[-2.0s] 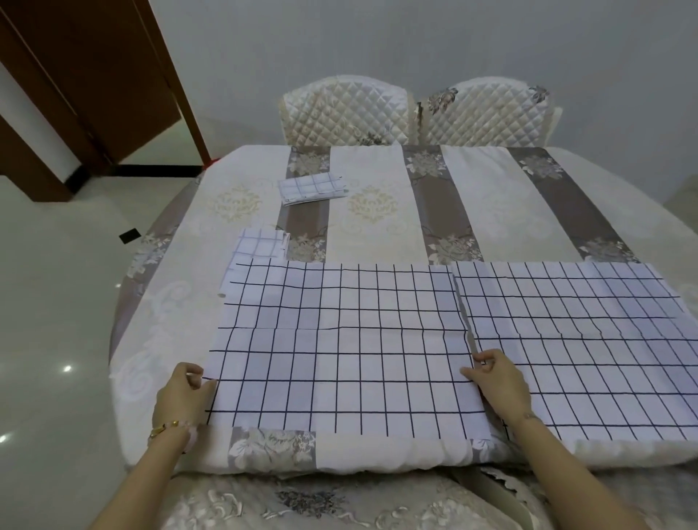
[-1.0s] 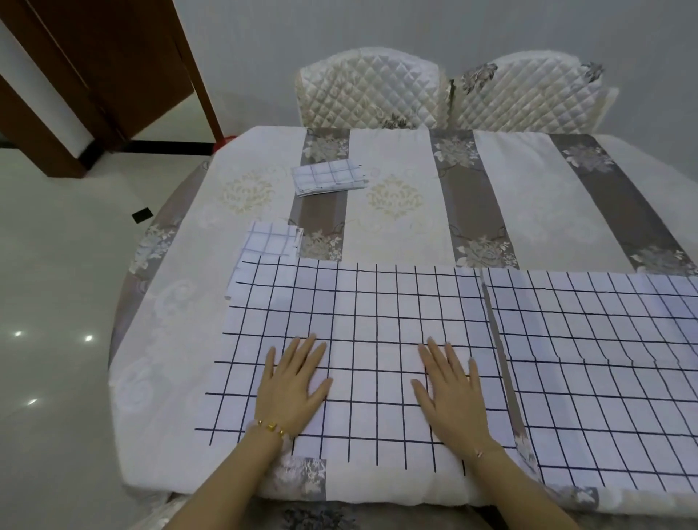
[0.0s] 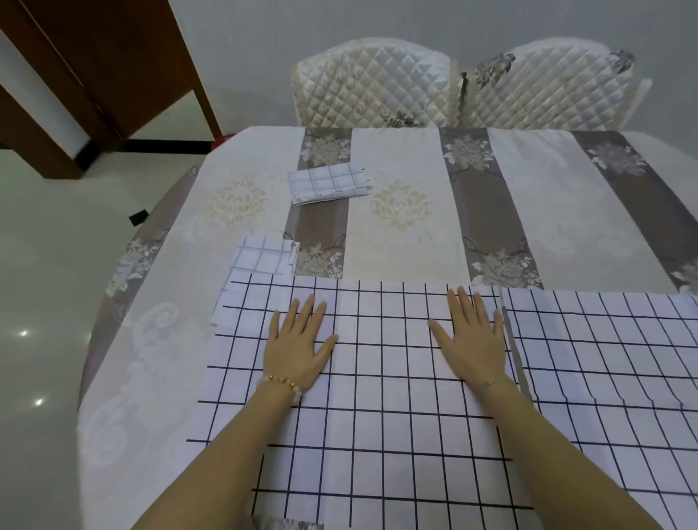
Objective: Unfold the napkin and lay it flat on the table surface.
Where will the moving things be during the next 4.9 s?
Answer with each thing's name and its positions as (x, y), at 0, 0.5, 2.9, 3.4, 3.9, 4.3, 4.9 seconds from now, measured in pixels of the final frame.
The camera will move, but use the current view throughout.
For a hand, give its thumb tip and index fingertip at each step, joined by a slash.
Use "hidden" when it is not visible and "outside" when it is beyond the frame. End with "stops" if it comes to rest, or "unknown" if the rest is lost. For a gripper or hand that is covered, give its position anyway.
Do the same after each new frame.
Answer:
left hand: (334, 335)/(321, 300) (316, 406)/(313, 374) unknown
right hand: (434, 321)/(453, 288) (435, 418)/(434, 379) unknown

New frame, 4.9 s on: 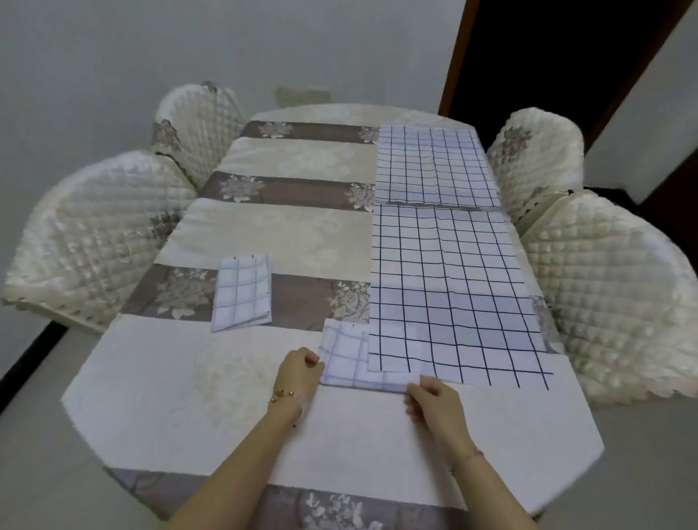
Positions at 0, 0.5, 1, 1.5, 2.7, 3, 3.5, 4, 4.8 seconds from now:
white grid-pattern napkin: (360, 358) (321, 346) (321, 369) (303, 385) (312, 378) (312, 388) (293, 398) (340, 386) (308, 365)
left hand: (320, 361)/(319, 360) (255, 349)/(253, 351) (271, 316)/(266, 303) (352, 406)/(340, 365) (215, 361)/(207, 370) (222, 365)/(218, 361) (362, 329)/(355, 308) (333, 302)/(310, 294) (353, 289)/(359, 289)
right hand: (409, 388)/(407, 399) (361, 385)/(362, 396) (367, 365)/(363, 374) (369, 373)/(335, 378) (415, 396)/(413, 410) (400, 391)/(401, 412) (348, 376)/(342, 383) (412, 337)/(405, 335) (333, 298)/(341, 280)

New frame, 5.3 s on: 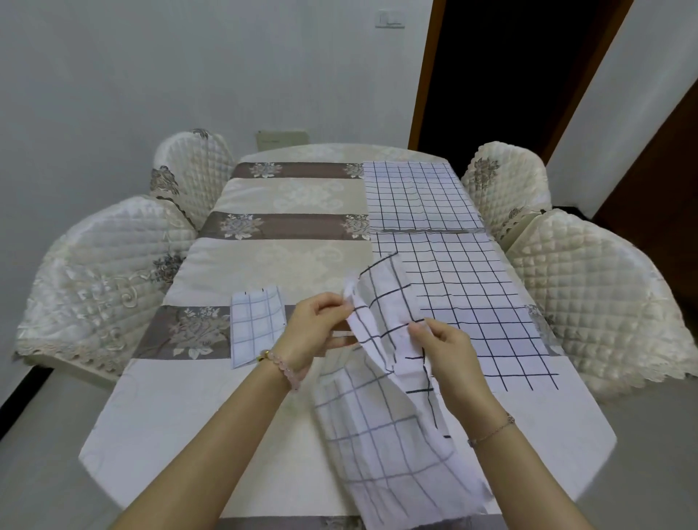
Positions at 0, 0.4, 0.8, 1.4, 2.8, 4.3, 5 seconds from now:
white grid-pattern napkin: (393, 399) (361, 416) (350, 430) (301, 442) outside (121, 148) (230, 127)
left hand: (354, 306)/(359, 311) (231, 341)/(229, 347) (224, 378)/(218, 397) (159, 460)/(160, 466) outside (95, 114)/(101, 115) (238, 75)/(235, 76)
right hand: (411, 326)/(402, 340) (478, 349)/(487, 374) (467, 380)/(461, 394) (381, 366)/(412, 381) outside (144, 131)/(143, 128) (230, 121)/(236, 123)

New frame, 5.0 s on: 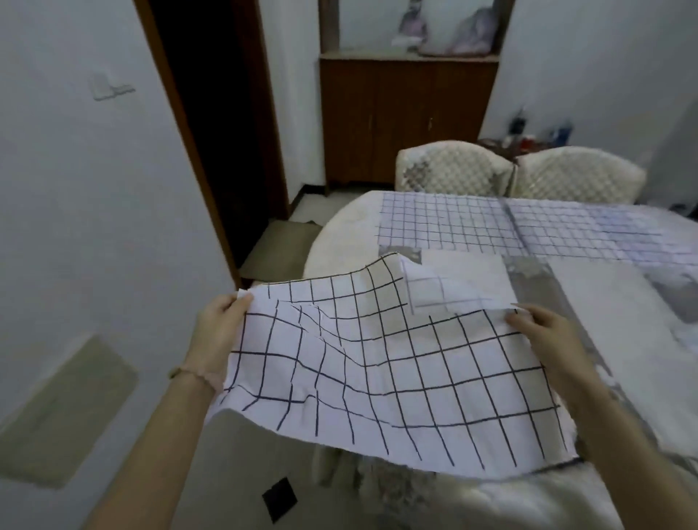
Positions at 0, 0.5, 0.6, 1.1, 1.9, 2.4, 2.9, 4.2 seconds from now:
white grid-pattern napkin: (387, 366) (439, 331) (442, 334) (442, 348) (442, 342) stops
left hand: (253, 292)/(261, 297) (345, 286)/(347, 289) (350, 294)/(350, 301) (357, 310)/(356, 314) (434, 344)/(440, 338) (374, 322)/(364, 308) (422, 299)/(420, 293) (384, 354)/(387, 331)
right hand: (506, 313)/(501, 307) (547, 317)/(561, 323) (546, 323)/(563, 328) (546, 333)/(549, 338) (468, 342)/(462, 333) (521, 340)/(532, 326) (462, 302)/(458, 296) (571, 388)/(572, 367)

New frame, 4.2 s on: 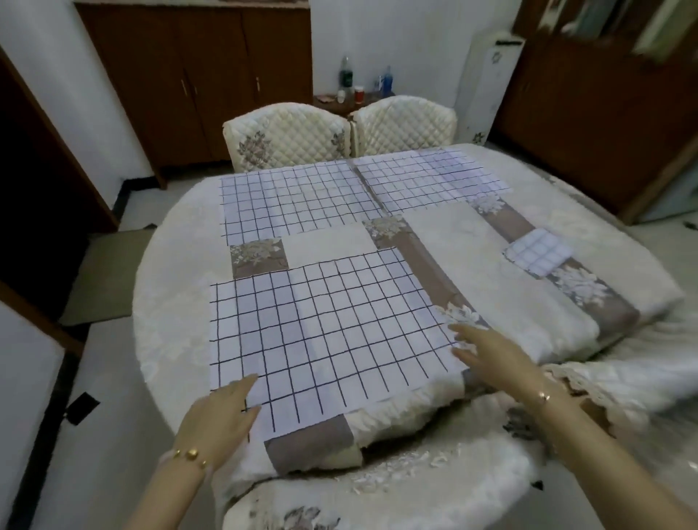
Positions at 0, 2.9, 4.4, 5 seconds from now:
white grid-pattern napkin: (538, 252) (538, 252) (560, 232) (587, 242)

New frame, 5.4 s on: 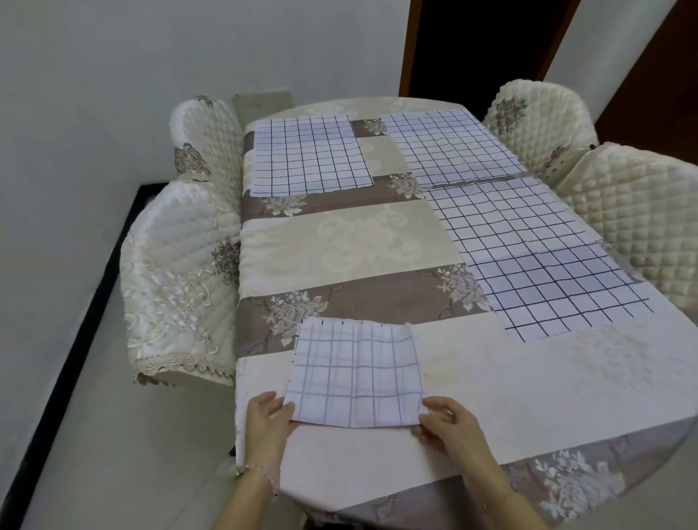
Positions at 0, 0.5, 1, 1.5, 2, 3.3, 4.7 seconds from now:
white grid-pattern napkin: (356, 372) (347, 367) (343, 365) (392, 353) (389, 372) (438, 388) (386, 367)
left hand: (291, 405)/(278, 391) (393, 374)/(379, 365) (371, 361)/(369, 371) (321, 401)/(318, 387) (309, 416)/(303, 407) (385, 404)/(380, 403) (269, 414)/(261, 397)
right hand: (421, 416)/(421, 403) (409, 397)/(405, 405) (409, 399)/(405, 406) (432, 403)/(434, 414) (450, 409)/(444, 421) (423, 388)/(420, 397) (508, 408)/(533, 434)

